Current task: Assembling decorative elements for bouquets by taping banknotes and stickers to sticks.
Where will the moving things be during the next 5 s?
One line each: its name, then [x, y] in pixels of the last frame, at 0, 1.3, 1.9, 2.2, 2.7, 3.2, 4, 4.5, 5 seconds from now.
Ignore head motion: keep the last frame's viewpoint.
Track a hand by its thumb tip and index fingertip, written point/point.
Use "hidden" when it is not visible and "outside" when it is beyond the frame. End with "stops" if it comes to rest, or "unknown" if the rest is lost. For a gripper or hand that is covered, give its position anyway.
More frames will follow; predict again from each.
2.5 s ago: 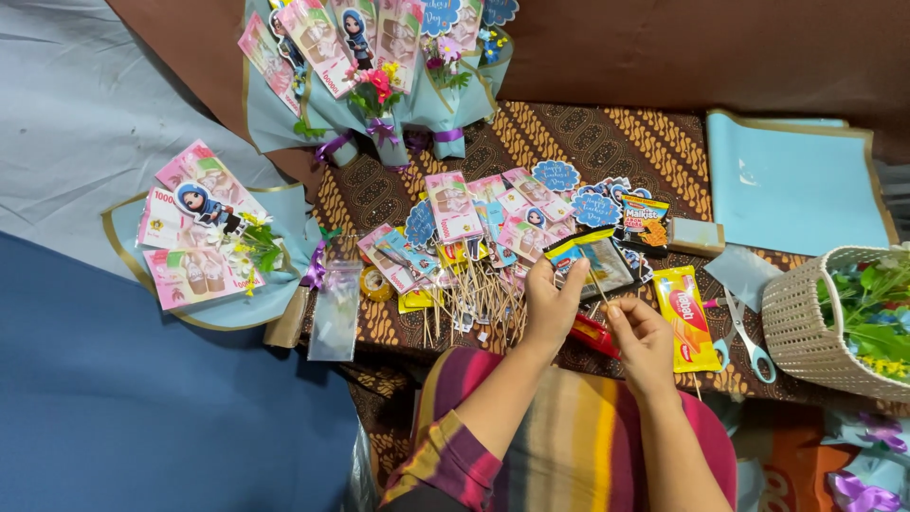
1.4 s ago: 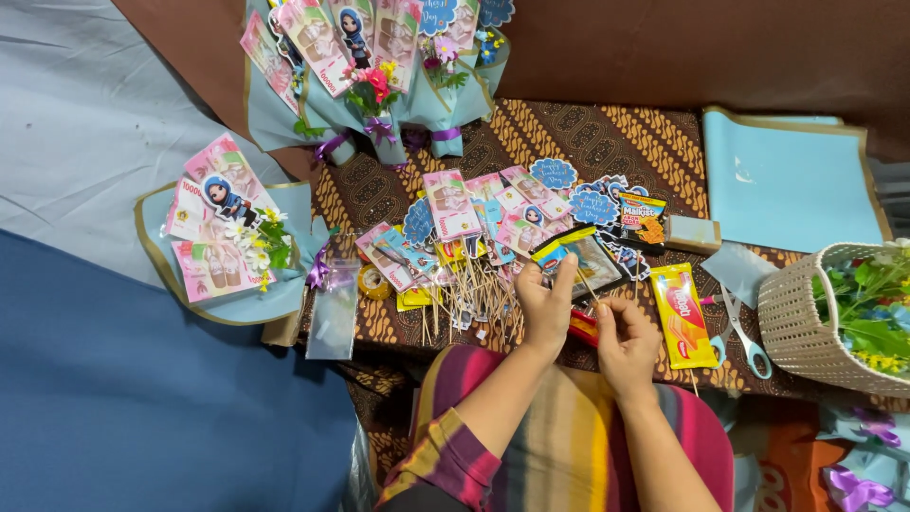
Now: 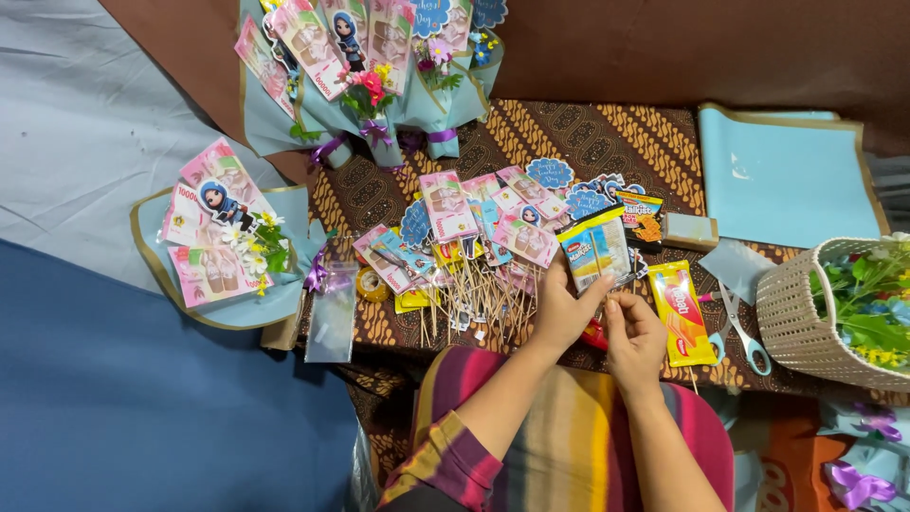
black and yellow Malkist snack packet on a stick: [596, 249] [664, 201] [625, 214] [637, 217] [641, 220] [649, 217] stops
pink banknote in a clear sleeve: [526, 240] [526, 240] [526, 240] [526, 240] [526, 240] [526, 240] [557, 210] [587, 216] [646, 226]
thin wooden skewer: hidden hidden hidden hidden hidden hidden hidden [600, 285] [620, 304]
left hand: [615, 282]/[590, 260] [558, 250]/[570, 231] [563, 254]/[574, 239] [567, 254]/[578, 239] [513, 240]/[509, 229] [470, 237]/[471, 226] [449, 239]/[456, 230] [498, 274]/[505, 266] [618, 249]/[619, 239]
right hand: [613, 301]/[603, 301] [670, 281]/[671, 265] [635, 275]/[629, 267] [647, 275]/[646, 267] [639, 276]/[651, 268] [570, 288]/[564, 262] [600, 243]/[596, 237] [605, 246]/[609, 241] [623, 276]/[634, 262]

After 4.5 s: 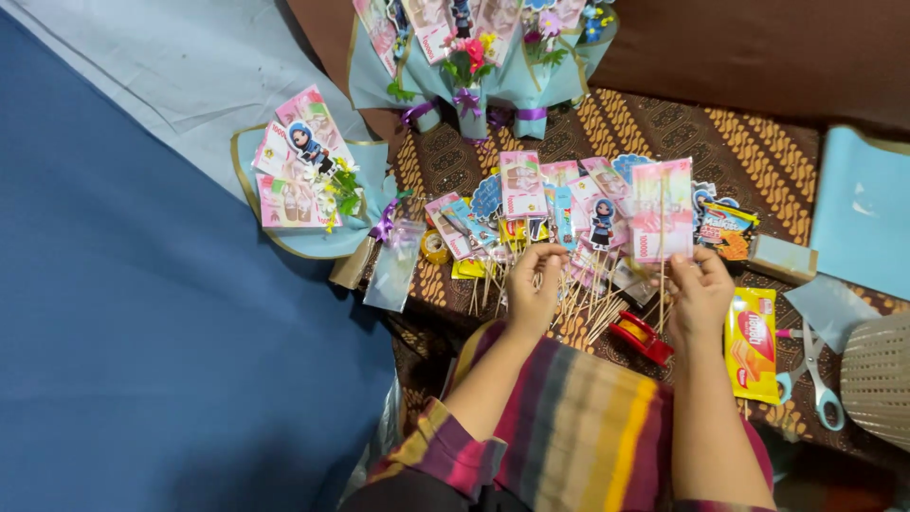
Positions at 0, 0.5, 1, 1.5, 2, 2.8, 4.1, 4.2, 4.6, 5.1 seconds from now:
pink banknote in a clear sleeve: [663, 210] [723, 227] [714, 202] [715, 203] [709, 200] [717, 205] [727, 203] [723, 204] [719, 193] [736, 199]
thin wooden skewer: [661, 292] [678, 313] [660, 304] [656, 299] [658, 293] [657, 300] [659, 302] [659, 305] [658, 299] [669, 310]
left hand: [557, 257]/[566, 251] [690, 256]/[693, 246] [687, 261]/[681, 257] [678, 265]/[683, 253] [677, 261]/[683, 241] [677, 267]/[688, 237] [677, 265]/[682, 264] [672, 267]/[672, 271] [668, 257]/[670, 262] [684, 261]/[696, 261]
right hand: [676, 253]/[683, 248] [689, 286]/[705, 275] [668, 274]/[717, 254] [671, 276]/[691, 267] [670, 277]/[673, 274] [672, 283]/[670, 291] [673, 288]/[667, 302] [673, 289]/[667, 302] [678, 285]/[676, 300] [683, 271]/[707, 258]

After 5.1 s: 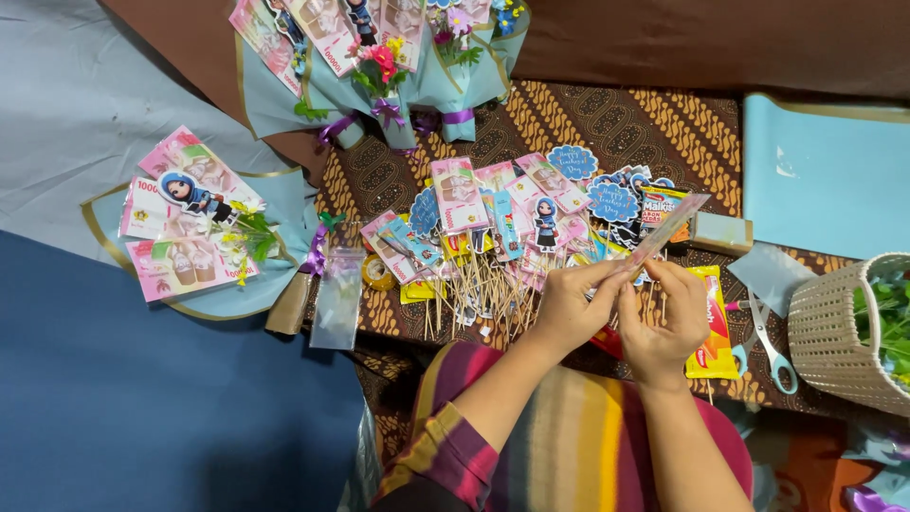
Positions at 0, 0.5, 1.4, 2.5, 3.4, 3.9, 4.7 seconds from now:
pink banknote in a clear sleeve: [664, 232] [651, 231] [618, 240] [632, 253] [644, 246] [619, 243] [603, 252]
thin wooden skewer: [619, 322] [631, 333] [607, 316] [613, 319] hidden hidden [629, 275]
left hand: [626, 270]/[638, 268] [629, 271]/[640, 280] [619, 272]/[618, 262] [631, 284]/[632, 275] [624, 285]/[628, 275] [611, 264]/[614, 260] [591, 263]/[591, 219]
right hand: [627, 278]/[649, 263] [652, 273]/[652, 275] [709, 306]/[710, 299] [730, 411]/[743, 399] [636, 262]/[641, 266] [617, 276]/[614, 269] [636, 292]/[626, 283]

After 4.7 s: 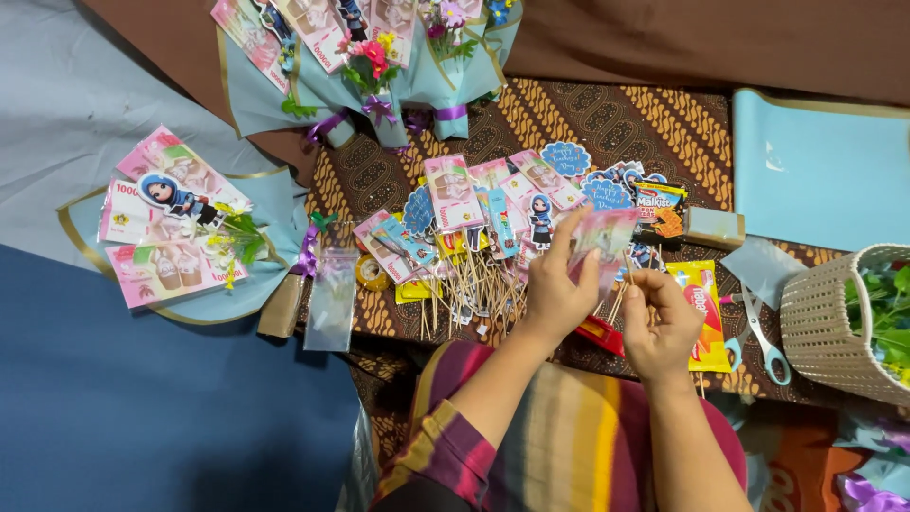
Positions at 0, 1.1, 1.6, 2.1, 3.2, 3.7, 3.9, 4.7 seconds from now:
pink banknote in a clear sleeve: [603, 247] [595, 258] [608, 265] [652, 298] [612, 280] [588, 246] [607, 271] [652, 236]
thin wooden skewer: [628, 270] [664, 267] hidden hidden [828, 459] hidden hidden hidden
left hand: [590, 258]/[591, 214] [602, 253]/[607, 252] [621, 265]/[625, 267] [668, 311]/[667, 308] [628, 275]/[632, 271] [584, 253]/[600, 225] [589, 270]/[606, 224] [607, 243]/[619, 241]
right hand: [635, 287]/[626, 278] [667, 279]/[650, 270] [764, 391]/[766, 391] [684, 320]/[683, 318] [734, 373]/[746, 358] [666, 240]/[647, 233] [642, 250]/[636, 238] [774, 246]/[727, 257]

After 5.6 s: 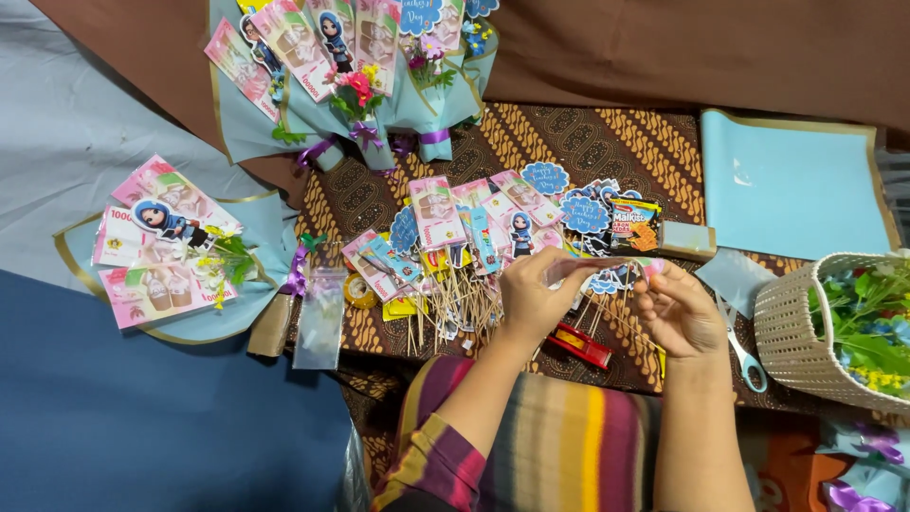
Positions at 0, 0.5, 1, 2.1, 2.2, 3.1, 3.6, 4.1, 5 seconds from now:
pink banknote in a clear sleeve: [603, 265] [598, 273] [608, 254] [604, 256] [605, 257] [589, 254] [599, 270] [606, 285] [606, 282]
left hand: [592, 269]/[576, 268] [564, 254]/[552, 268] [578, 263]/[584, 261] [575, 263]/[574, 229] [573, 265]/[572, 226] [587, 273]/[553, 215] [590, 292]/[604, 259] [608, 309]/[624, 300] [603, 296]/[619, 283]
right hand: [654, 280]/[648, 274] [611, 296]/[605, 290] [608, 270]/[615, 261] [614, 275]/[615, 272] [629, 269]/[624, 267] [608, 276]/[600, 282] [610, 278]/[604, 275] [625, 281]/[607, 294] [606, 301]/[601, 298]

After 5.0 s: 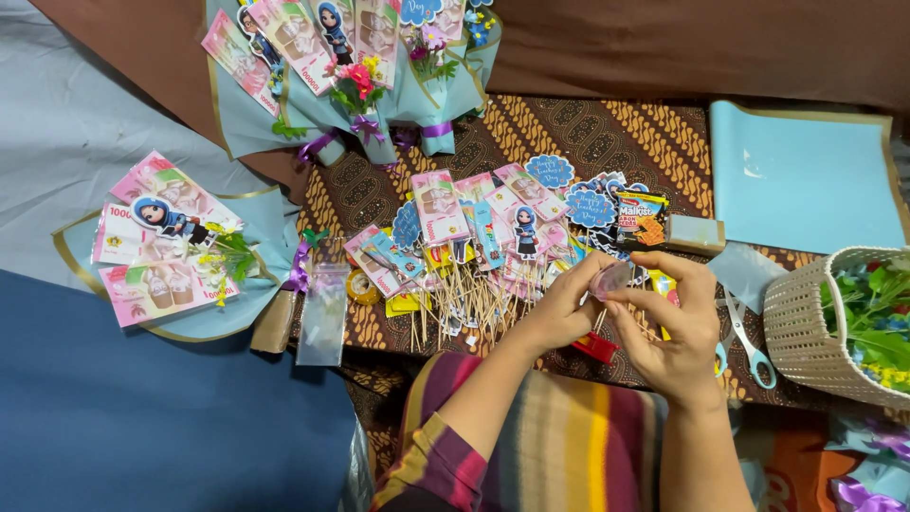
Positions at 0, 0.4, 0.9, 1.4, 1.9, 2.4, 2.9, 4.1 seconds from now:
pink banknote in a clear sleeve: [613, 279] [599, 264] [619, 268] [593, 243] [579, 235] [578, 231] [589, 238] [594, 243]
left hand: [609, 293]/[626, 279] [614, 304]/[635, 291] [618, 307]/[632, 245] [585, 265]/[595, 240] [587, 264]/[587, 231] [586, 258]/[591, 234] [606, 273]/[602, 233] [585, 257]/[585, 237]
right hand: [613, 299]/[608, 296] [640, 293]/[637, 277] [618, 289]/[623, 288] [609, 282]/[623, 265] [584, 267]/[584, 277] [580, 273]/[581, 271] [601, 278]/[600, 275] [607, 280]/[605, 257]

